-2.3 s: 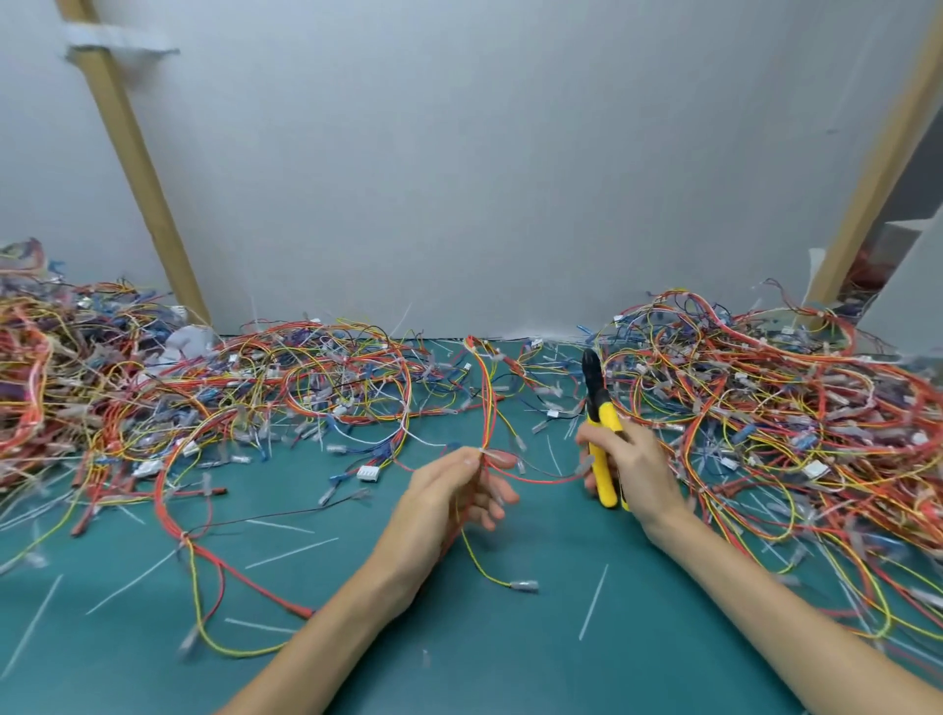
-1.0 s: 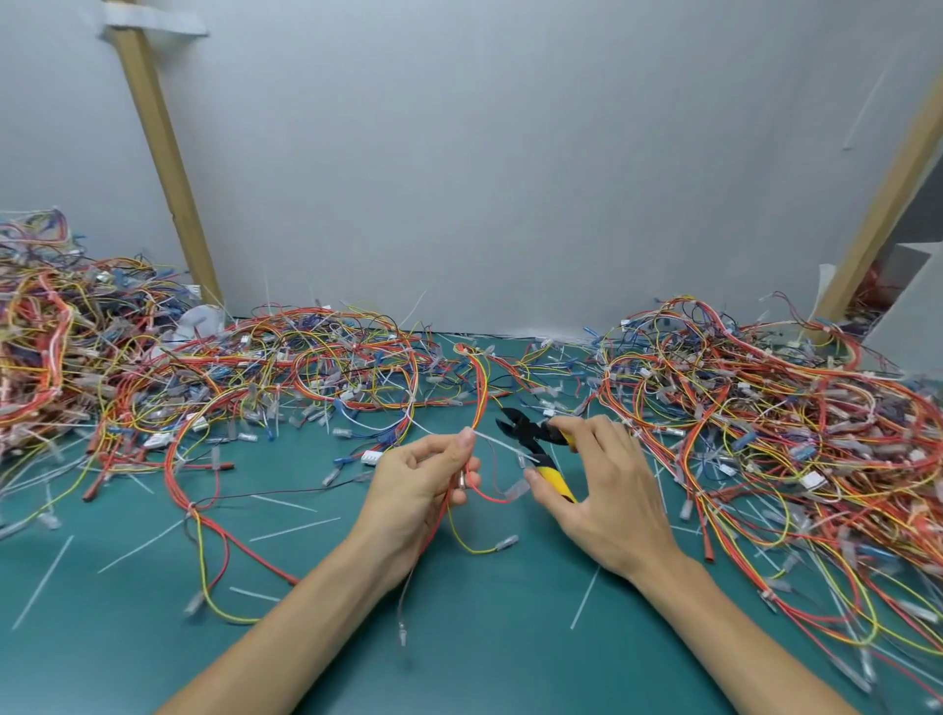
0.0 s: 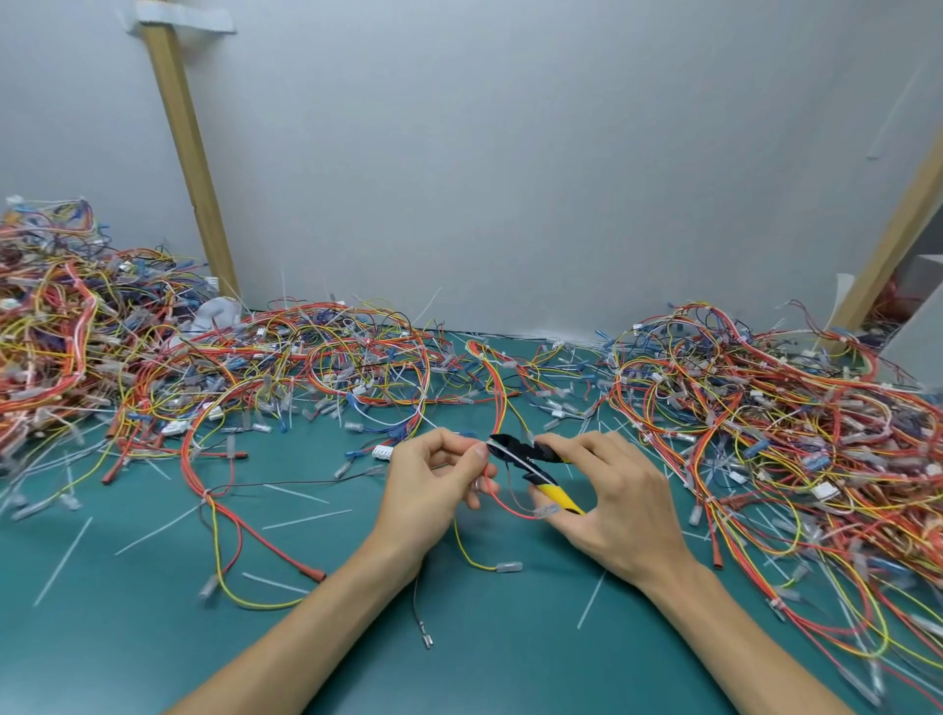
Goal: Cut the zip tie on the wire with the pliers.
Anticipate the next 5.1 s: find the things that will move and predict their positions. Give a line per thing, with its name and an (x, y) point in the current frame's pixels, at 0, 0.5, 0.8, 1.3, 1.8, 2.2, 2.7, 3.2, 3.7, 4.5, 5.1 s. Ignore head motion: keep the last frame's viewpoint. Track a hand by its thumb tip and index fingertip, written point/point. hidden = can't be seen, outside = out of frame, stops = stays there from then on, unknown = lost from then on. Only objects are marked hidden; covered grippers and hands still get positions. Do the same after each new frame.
yellow and black pliers: (542, 476) (545, 469) (543, 466) (547, 477) (554, 479) (555, 480) (557, 482) (553, 479) (573, 473) (624, 462) (635, 486)
red and yellow wire harness: (500, 405) (493, 408) (492, 407) (496, 414) (498, 414) (499, 416) (500, 418) (497, 416) (493, 410) (492, 402) (612, 508)
left hand: (480, 448)/(480, 460) (478, 450)/(487, 455) (484, 448)/(495, 459) (493, 464)/(491, 477) (494, 469)/(493, 477) (497, 470)/(495, 478) (500, 469)/(498, 479) (498, 468)/(497, 480) (492, 459)/(492, 466) (489, 438)/(491, 431) (606, 655)/(635, 657)
right hand: (535, 493)/(538, 445) (536, 485)/(541, 439) (534, 478)/(535, 451) (531, 483)/(540, 452) (532, 486)/(535, 454) (531, 488)/(537, 461) (536, 486)/(547, 477) (537, 488)/(552, 483) (547, 476)/(568, 478) (590, 455)/(598, 444) (597, 432)/(569, 448)

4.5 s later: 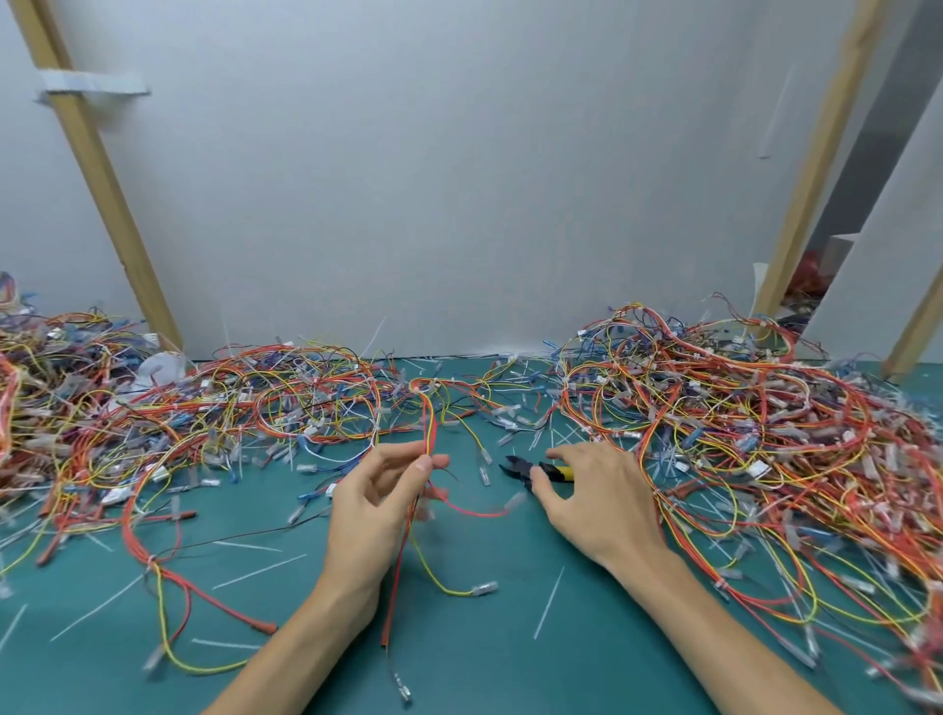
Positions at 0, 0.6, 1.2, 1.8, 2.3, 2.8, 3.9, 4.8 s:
yellow and black pliers: (548, 472) (554, 502) stops
red and yellow wire harness: (430, 427) (544, 517) (544, 469) (521, 451) (530, 462) (530, 462) (494, 460) (516, 459)
left hand: (429, 463)/(432, 456) (547, 663)/(573, 660) (541, 677)/(545, 693) (568, 628)/(581, 605) (514, 533)/(523, 512) (505, 377)/(509, 361) (467, 361)/(466, 317) (483, 373)/(477, 324)
right hand: (535, 465)/(546, 453) (534, 443)/(514, 461) (515, 409)/(512, 343) (507, 425)/(528, 369) (514, 436)/(529, 383) (527, 439)/(521, 388) (480, 447)/(468, 418) (501, 419)/(481, 384)

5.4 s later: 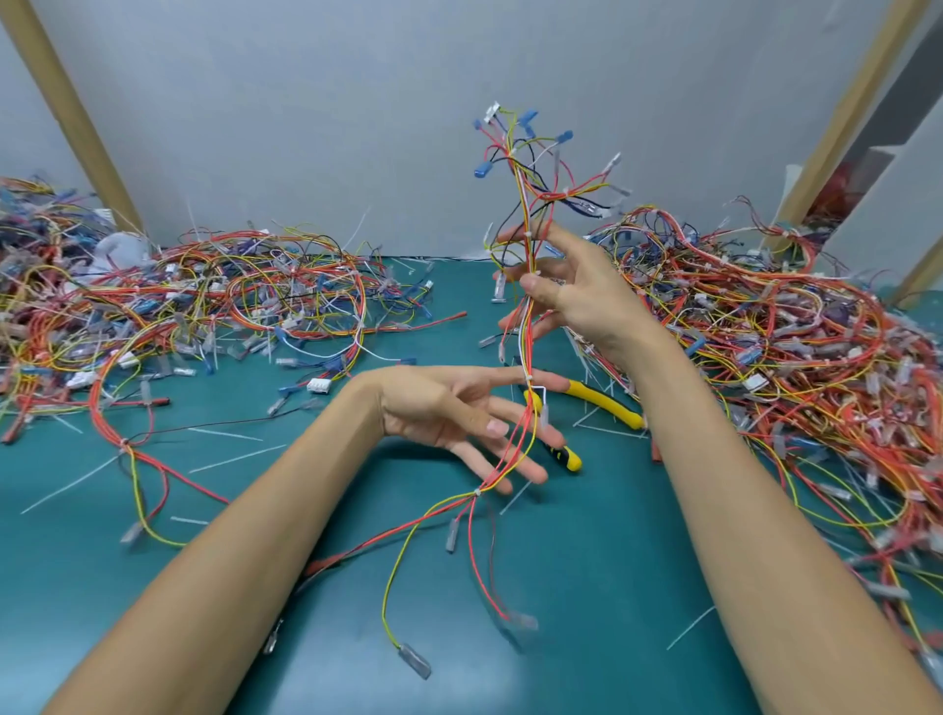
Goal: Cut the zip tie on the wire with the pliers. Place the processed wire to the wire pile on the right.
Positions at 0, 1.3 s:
red and yellow wire harness: (526, 346) (646, 272)
left hand: (505, 439)/(573, 397) (568, 403)/(603, 381)
right hand: (526, 282)/(502, 244) (619, 183)/(590, 140)

